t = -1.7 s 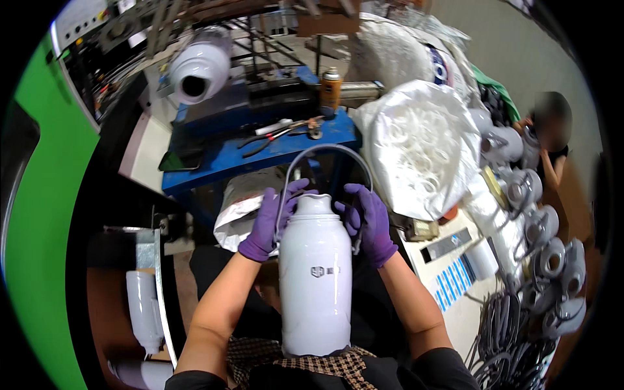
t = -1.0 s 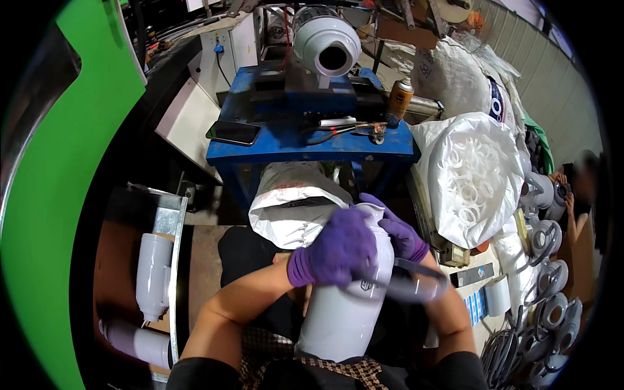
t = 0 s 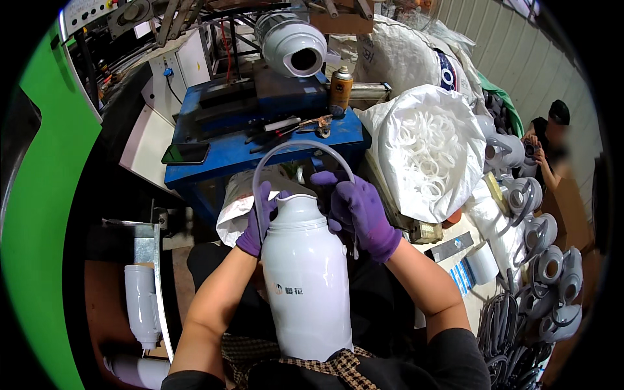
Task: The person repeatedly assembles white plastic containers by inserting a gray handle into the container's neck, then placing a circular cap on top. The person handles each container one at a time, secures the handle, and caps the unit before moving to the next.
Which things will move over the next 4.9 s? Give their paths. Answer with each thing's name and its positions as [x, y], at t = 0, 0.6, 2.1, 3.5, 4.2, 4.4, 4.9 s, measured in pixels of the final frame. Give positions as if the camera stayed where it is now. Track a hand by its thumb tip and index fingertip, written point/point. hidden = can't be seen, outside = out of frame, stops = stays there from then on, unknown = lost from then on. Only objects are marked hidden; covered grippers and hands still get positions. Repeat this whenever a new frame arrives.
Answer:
white plastic container: [306, 278] [308, 282] hidden hidden hidden [561, 219] [561, 219]
white plastic container: [142, 305] [142, 305] [142, 305] [154, 297] [196, 229] [235, 217] [284, 224]
gray curved handle: [304, 143] [227, 320] hidden hidden hidden hidden hidden
left hand: [262, 183]/[294, 192] [276, 188]/[317, 203] [152, 333]/[157, 331] [185, 304]/[161, 286] [257, 290]/[263, 266] [291, 273]/[302, 247] [298, 246]/[290, 213]
right hand: [336, 190]/[319, 181] [305, 287]/[299, 275] [464, 205]/[458, 195] [266, 327]/[252, 315] [271, 305]/[260, 298] [300, 294]/[294, 279] [411, 219]/[415, 206]

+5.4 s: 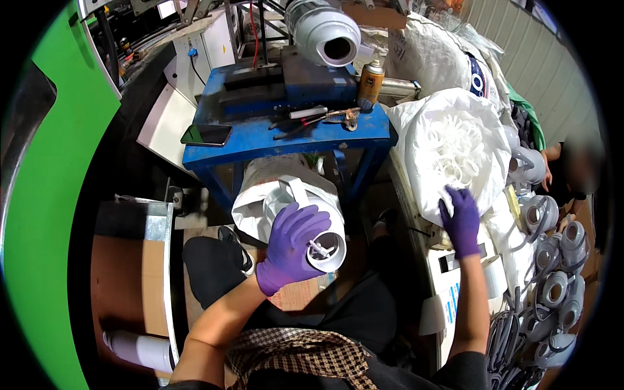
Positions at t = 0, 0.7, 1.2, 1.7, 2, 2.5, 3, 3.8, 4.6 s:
white plastic container: [302, 224] [314, 225] [306, 225] [310, 236] [317, 244] [317, 245] [307, 244] [436, 263] [423, 272]
white plastic ring: hidden hidden hidden [388, 285] [379, 273] [344, 267] hidden hidden hidden
blue and white sticker: hidden hidden hidden hidden hidden hidden hidden [443, 303] [465, 250]
left hand: [333, 254]/[329, 222] [338, 253]/[338, 230] [319, 247]/[310, 212] [326, 258]/[322, 222] [329, 269]/[331, 232] [335, 274]/[340, 239] [332, 276]/[347, 248] [356, 332]/[379, 346] [360, 313]/[370, 339]
right hand: [445, 203]/[448, 189] [336, 277]/[334, 251] [440, 182]/[444, 179] [385, 304]/[386, 293] [375, 284]/[382, 279] [339, 287]/[334, 267] [333, 280]/[331, 276] [440, 305]/[449, 302] [474, 248]/[471, 250]

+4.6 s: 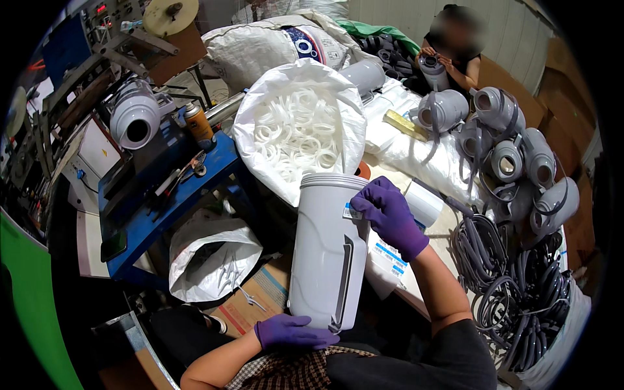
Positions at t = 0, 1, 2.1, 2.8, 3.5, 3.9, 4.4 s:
white plastic container: [135, 115] [142, 118] [268, 320] [222, 303] [236, 306] [213, 316] [213, 315]
white plastic container: [329, 253] [139, 277] [96, 157] stops
gray curved handle: hidden hidden hidden hidden [196, 165] [160, 187] [157, 202]
blue and white sticker: [351, 211] [91, 241] hidden hidden hidden hidden hidden
left hand: [305, 318]/[333, 333] [158, 360]/[133, 342] [263, 347]/[280, 314] [181, 245]/[189, 240] [164, 241]/[198, 232] [148, 262]/[163, 258] [156, 257]/[173, 261]
right hand: [358, 203]/[359, 205] [164, 155]/[164, 142] [302, 322]/[276, 297] [385, 199]/[386, 182] [283, 216]/[272, 177] [234, 200]/[219, 215] [228, 206]/[227, 233]

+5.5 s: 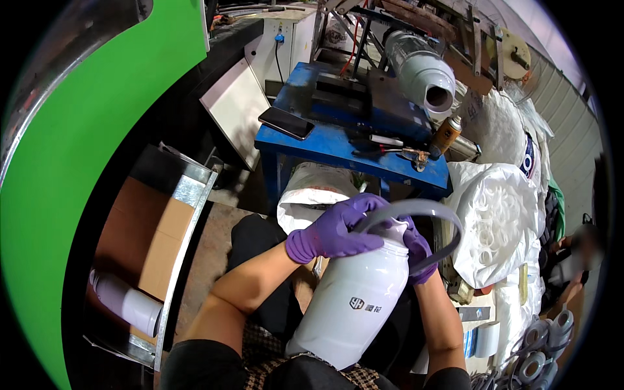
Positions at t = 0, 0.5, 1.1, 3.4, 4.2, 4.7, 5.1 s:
white plastic container: [356, 295] [349, 289] [339, 290] hidden hidden hidden [541, 300]
white plastic container: [128, 302] [128, 302] [128, 302] [118, 313] [181, 273] [352, 294] [356, 269]
gray curved handle: [429, 208] [398, 155] [394, 177] hidden hidden hidden hidden
left hand: [380, 247]/[390, 222] [326, 188]/[353, 206] [372, 206]/[395, 215] [139, 313]/[141, 313] [167, 297]/[197, 272] [281, 254]/[304, 216] [359, 299]/[372, 252]
right hand: [410, 232]/[388, 221] [397, 229]/[386, 220] [428, 233]/[402, 231] [475, 285]/[480, 273] [319, 314]/[334, 265] [411, 304]/[408, 299] [404, 290]/[414, 271]

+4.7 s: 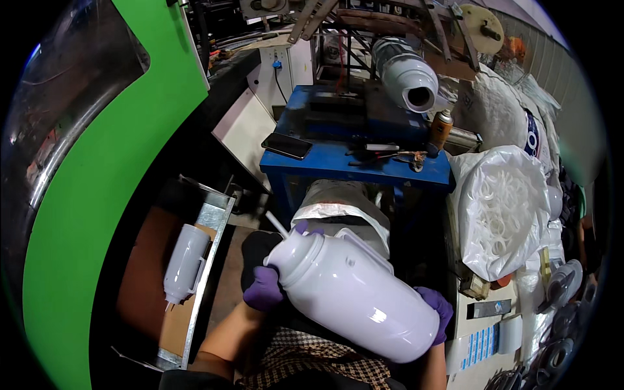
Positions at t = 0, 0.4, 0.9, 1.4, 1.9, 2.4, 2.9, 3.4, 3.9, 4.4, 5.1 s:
white plastic container: [353, 294] [366, 267] [359, 264] [390, 244] [375, 240] [360, 269] [352, 262] [414, 285] [464, 310] [457, 311] [443, 263]
blue and white sticker: hidden hidden hidden hidden hidden hidden hidden hidden hidden [501, 291] [465, 227]
left hand: [278, 257]/[304, 226] [359, 299]/[365, 253] [373, 296]/[380, 277] [384, 271]/[385, 253] [362, 261]/[353, 232] [366, 294]/[371, 264] [368, 295]/[372, 269] [368, 313]/[372, 287] [386, 322]/[395, 357] [385, 331]/[385, 362] [330, 300]/[328, 264]
right hand: [420, 303]/[417, 298] [412, 290]/[419, 270] [357, 316]/[364, 296] [364, 301]/[365, 283] [505, 231]/[504, 230] [369, 309]/[370, 292] [357, 297]/[356, 291] [412, 339]/[421, 331] [453, 367]/[459, 366] [506, 289]/[505, 291] [496, 223]/[494, 211]

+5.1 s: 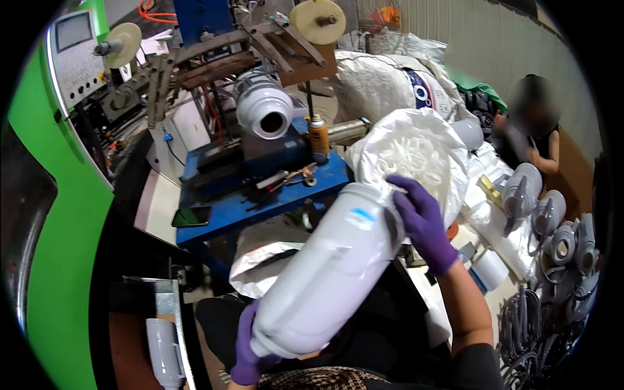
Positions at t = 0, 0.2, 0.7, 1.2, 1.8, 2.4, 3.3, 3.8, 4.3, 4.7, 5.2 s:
white plastic container: [263, 105] [263, 105] [356, 274] [328, 332] [311, 311] [284, 317] [314, 314] [300, 317] [298, 317] [283, 322] [291, 318]
white plastic container: [327, 273] [234, 273] [219, 172] [262, 95] [182, 144] stops
gray curved handle: hidden hidden hidden hidden hidden hidden [442, 172] [291, 205] [283, 202] [348, 314] [258, 204]
blue and white sticker: [361, 217] [324, 183] [232, 105] hidden hidden hidden hidden hidden hidden hidden hidden
left hand: [273, 338]/[258, 308] [207, 353]/[208, 329] [211, 240]/[186, 211] [273, 134]/[288, 104] [269, 292]/[264, 267] [255, 253]/[260, 249] [271, 232]/[299, 235] [283, 250]/[294, 241] [275, 251]/[281, 243] [295, 327]/[284, 302] [253, 229]/[287, 238]
right hand: [393, 196]/[389, 185] [278, 164]/[277, 139] [390, 321]/[411, 309] [343, 355]/[354, 339] [398, 227]/[404, 208] [523, 272]/[524, 270] [456, 243]/[451, 231] [331, 237]/[320, 230] [342, 229]/[325, 230] [300, 252]/[282, 239] [326, 238]/[297, 229]

